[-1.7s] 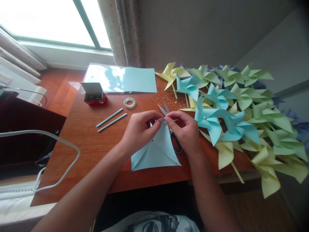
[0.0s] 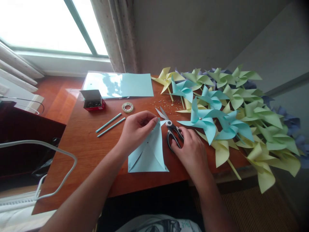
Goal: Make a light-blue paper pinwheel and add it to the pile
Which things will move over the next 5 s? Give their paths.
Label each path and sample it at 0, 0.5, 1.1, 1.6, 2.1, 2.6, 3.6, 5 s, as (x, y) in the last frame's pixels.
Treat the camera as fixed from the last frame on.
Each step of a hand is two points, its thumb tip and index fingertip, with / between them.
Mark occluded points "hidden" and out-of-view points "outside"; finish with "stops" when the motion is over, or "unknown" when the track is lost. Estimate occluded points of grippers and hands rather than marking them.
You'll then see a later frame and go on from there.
black-and-white scissors: (169, 124) (173, 121) (167, 125) (167, 125) (167, 126) (167, 126) (178, 122) (168, 125)
right hand: (176, 139)/(178, 128) (170, 137)/(173, 121) (166, 141)/(169, 123) (166, 141)/(170, 123) (166, 141)/(170, 123) (166, 140)/(171, 123) (175, 140)/(180, 124) (175, 140)/(174, 127)

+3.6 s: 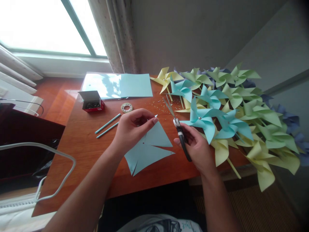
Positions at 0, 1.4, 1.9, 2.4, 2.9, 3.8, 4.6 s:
light-blue paper square with diagonal cuts: (144, 144) (146, 145) (146, 146) (145, 145) (148, 140) (154, 133) (156, 122)
black-and-white scissors: (177, 122) (167, 126) (165, 126) (165, 123) stops
left hand: (160, 121)/(155, 121) (162, 124)/(155, 124) (161, 123)/(155, 124) (160, 121)/(153, 121) (155, 119)/(153, 117) (147, 110)/(147, 115) (148, 110)/(147, 109)
right hand: (174, 140)/(179, 124) (174, 140)/(173, 127) (173, 140)/(173, 128) (186, 129)/(179, 123) (158, 121)/(157, 114) (171, 114)/(172, 114) (177, 114)/(177, 113)

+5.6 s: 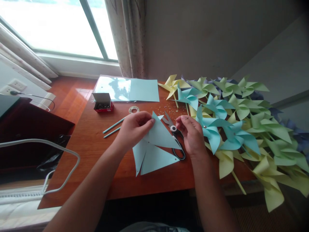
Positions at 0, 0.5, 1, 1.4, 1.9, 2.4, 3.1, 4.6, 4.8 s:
left hand: (156, 122)/(154, 126) (160, 130)/(161, 133) (161, 130)/(162, 133) (165, 128)/(163, 130) (165, 126)/(162, 131) (167, 126)/(164, 128) (166, 127)/(163, 129) stops
right hand: (181, 116)/(178, 121) (165, 126)/(164, 125) (165, 127)/(164, 127) (166, 128)/(163, 128) (170, 124)/(166, 124) (165, 127)/(165, 126) (165, 126)/(165, 127) stops

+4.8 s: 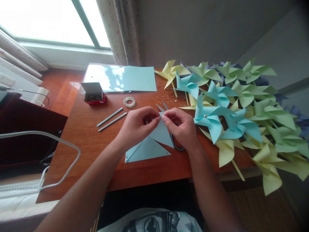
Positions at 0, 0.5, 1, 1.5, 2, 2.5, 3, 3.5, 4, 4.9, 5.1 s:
left hand: (161, 120)/(160, 121) (160, 118)/(159, 119) (160, 118)/(159, 119) (157, 117)/(157, 120) (157, 117)/(159, 118) (157, 116)/(159, 118) (156, 116)/(156, 119) (158, 116)/(156, 117) (156, 116)/(154, 118) (155, 114)/(155, 115) (154, 114)/(155, 115)
right hand: (163, 117)/(163, 119) (162, 117)/(162, 118) (162, 117)/(161, 118) (163, 118)/(157, 116) (162, 117)/(160, 118) (162, 117)/(160, 117) (162, 118)/(156, 117) (163, 116)/(159, 115) (161, 119)/(156, 116) (163, 118)/(156, 113) (162, 119)/(155, 113)

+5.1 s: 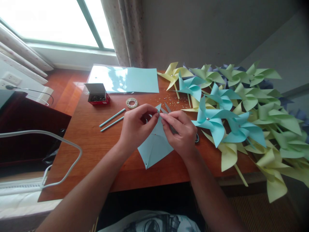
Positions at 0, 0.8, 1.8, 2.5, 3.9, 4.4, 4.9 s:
black-and-white scissors: (172, 119) (172, 119) (172, 119) (174, 122) (176, 128) (177, 129) (179, 123)
left hand: (157, 116)/(158, 116) (159, 114)/(159, 117) (167, 121)/(165, 124) (163, 119)/(163, 123) (163, 124)/(167, 124) (164, 124)/(168, 125) (166, 121)/(165, 123)
right hand: (165, 121)/(158, 115) (168, 119)/(162, 116) (168, 118)/(167, 120) (183, 138)/(186, 130) (178, 144)/(181, 125) (179, 144)/(182, 125) (178, 140)/(179, 126)

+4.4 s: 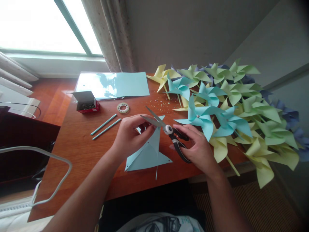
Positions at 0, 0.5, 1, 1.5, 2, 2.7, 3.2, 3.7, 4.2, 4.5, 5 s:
light-blue paper square with diagonal cuts: (149, 143) (148, 142) (144, 143) (144, 150) (142, 145) (148, 139) (146, 138) stops
black-and-white scissors: (168, 130) (170, 123) (175, 116) (162, 124) (163, 121) (159, 120) stops
left hand: (154, 126)/(158, 127) (156, 123)/(155, 126) (157, 124)/(154, 125) (161, 134)/(154, 135) (157, 123)/(149, 124) (153, 119)/(147, 118) (151, 120)/(150, 118) (151, 118)/(148, 118) (151, 119)/(149, 119) (153, 117)/(148, 121) (147, 112)/(145, 118)
right hand: (171, 144)/(172, 125) (170, 141)/(170, 126) (176, 129)/(171, 125) (169, 138)/(169, 127) (167, 134)/(169, 123) (151, 117)/(149, 108) (153, 120)/(152, 109) stops

